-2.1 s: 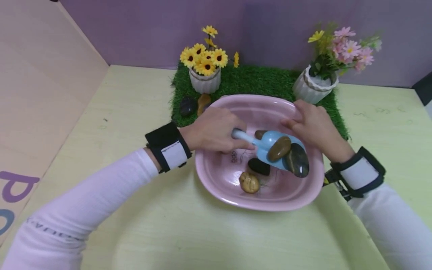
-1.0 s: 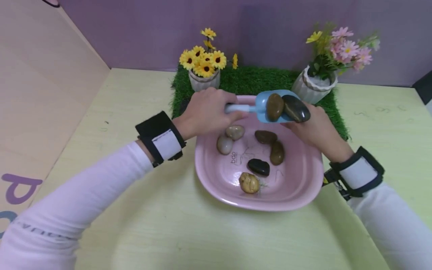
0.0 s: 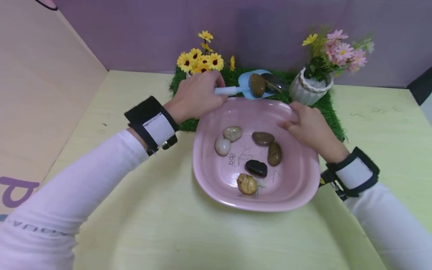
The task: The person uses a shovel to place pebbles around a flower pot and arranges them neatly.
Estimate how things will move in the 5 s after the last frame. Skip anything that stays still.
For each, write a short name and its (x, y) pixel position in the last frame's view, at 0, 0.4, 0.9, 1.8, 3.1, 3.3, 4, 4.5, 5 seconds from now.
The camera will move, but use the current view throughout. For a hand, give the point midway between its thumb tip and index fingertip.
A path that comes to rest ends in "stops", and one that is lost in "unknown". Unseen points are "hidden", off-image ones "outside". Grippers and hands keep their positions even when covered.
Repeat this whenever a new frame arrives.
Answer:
light blue toy shovel: (244, 89) (246, 84) (248, 82) (255, 89) (256, 91) (257, 92) (262, 88) (257, 82) (250, 117)
oval brown pebble: (257, 85) (259, 81) (261, 81) (266, 89) hidden hidden hidden hidden hidden
left hand: (226, 94) (229, 88) (233, 87) (239, 89) (240, 91) (240, 91) (241, 83) (234, 75) (236, 100)

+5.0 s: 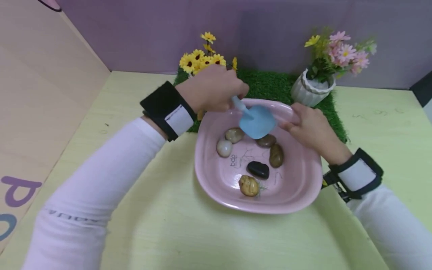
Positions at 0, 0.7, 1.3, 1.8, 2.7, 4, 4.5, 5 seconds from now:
light blue toy shovel: (252, 118) (255, 117) (255, 119) (254, 124) (254, 146) (257, 155) (256, 155) (260, 156)
gray-brown triangular pebble: (266, 141) (266, 141) (266, 141) (263, 144) (272, 155) (274, 160) (273, 158) (280, 162)
olive-brown oblong pebble: (276, 155) (276, 155) (276, 155) (276, 155) (281, 158) (283, 161) (284, 160) (291, 163)
left hand: (238, 101) (245, 102) (248, 101) (243, 108) (235, 142) (241, 159) (236, 162) (242, 160)

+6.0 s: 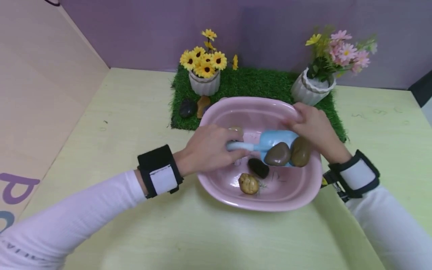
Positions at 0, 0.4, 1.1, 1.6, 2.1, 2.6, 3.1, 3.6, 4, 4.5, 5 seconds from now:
light blue toy shovel: (265, 147) (265, 133) (267, 82) (268, 81) (273, 79) (272, 85) (273, 88) (275, 91) (278, 92) stops
gray-brown triangular pebble: (277, 154) (279, 137) (283, 83) (282, 84) (287, 83) (283, 90) (284, 92) (286, 97) (288, 99) (291, 102) hidden
olive-brown oblong pebble: (300, 151) (302, 131) (303, 74) (298, 77) (303, 76) (299, 86) (305, 104) hidden hidden hidden hidden
left hand: (245, 151) (248, 138) (251, 94) (253, 92) (254, 88) (254, 93) (254, 93) (254, 91) (258, 90) (260, 90) (263, 91)

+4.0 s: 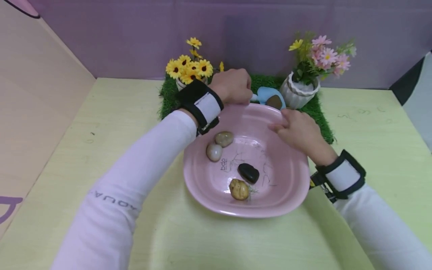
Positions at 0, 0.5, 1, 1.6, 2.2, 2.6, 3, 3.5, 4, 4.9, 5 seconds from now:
light blue toy shovel: (263, 97) (262, 98) (262, 99) (259, 92) (262, 91) (242, 128) (251, 145) (255, 149) (252, 155) (226, 164) (225, 165)
flat black pebble: (248, 173) (248, 173) (248, 173) (248, 173) (248, 173) (248, 173) (248, 173) (248, 173) (246, 180) (241, 188) (242, 189)
mottled yellow pebble: (238, 189) (238, 189) (238, 189) (238, 189) (238, 189) (238, 189) (238, 189) (238, 189) (233, 188) (224, 191) (226, 192)
left hand: (244, 95) (245, 95) (249, 96) (243, 96) (231, 93) (225, 111) (242, 123) (261, 125) (264, 132) (224, 141) (224, 143)

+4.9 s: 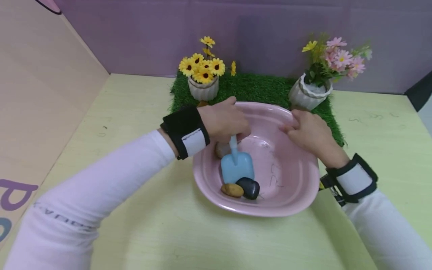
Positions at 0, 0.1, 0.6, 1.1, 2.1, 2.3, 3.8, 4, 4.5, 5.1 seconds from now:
light blue toy shovel: (236, 162) (234, 164) (235, 165) (238, 166) (251, 164) (253, 165) (262, 136) (260, 135) (261, 111) (253, 96)
flat black pebble: (248, 187) (249, 188) (250, 188) (256, 189) (275, 185) (279, 185) (292, 149) (291, 146) (294, 115) (283, 93)
mottled yellow pebble: (232, 190) (234, 190) (235, 191) (239, 193) (261, 195) (264, 194) (275, 161) (275, 158) (282, 130) (278, 108)
left hand: (234, 139) (234, 142) (231, 150) (236, 153) (244, 152) (245, 155) (250, 126) (249, 123) (247, 106) (238, 96)

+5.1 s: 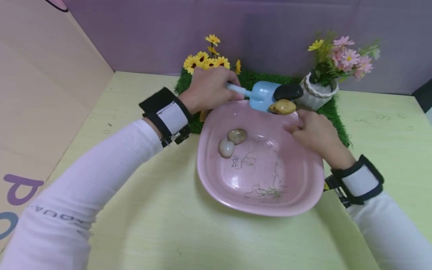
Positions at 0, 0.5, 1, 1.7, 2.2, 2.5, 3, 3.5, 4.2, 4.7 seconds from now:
light blue toy shovel: (258, 95) (246, 85) (235, 85) (220, 95) (213, 101) (210, 103) (208, 103) (218, 101) (223, 98) (225, 86)
flat black pebble: (288, 92) (272, 75) (259, 73) (241, 86) (234, 94) (229, 97) (224, 97) hidden hidden (221, 98)
mottled yellow pebble: (283, 107) (272, 89) (260, 86) (242, 96) (237, 97) (234, 97) (229, 98) (245, 97) stops
left hand: (243, 95) (233, 87) (223, 87) (209, 96) (201, 105) (198, 109) (196, 107) (203, 104) (206, 104) (206, 92)

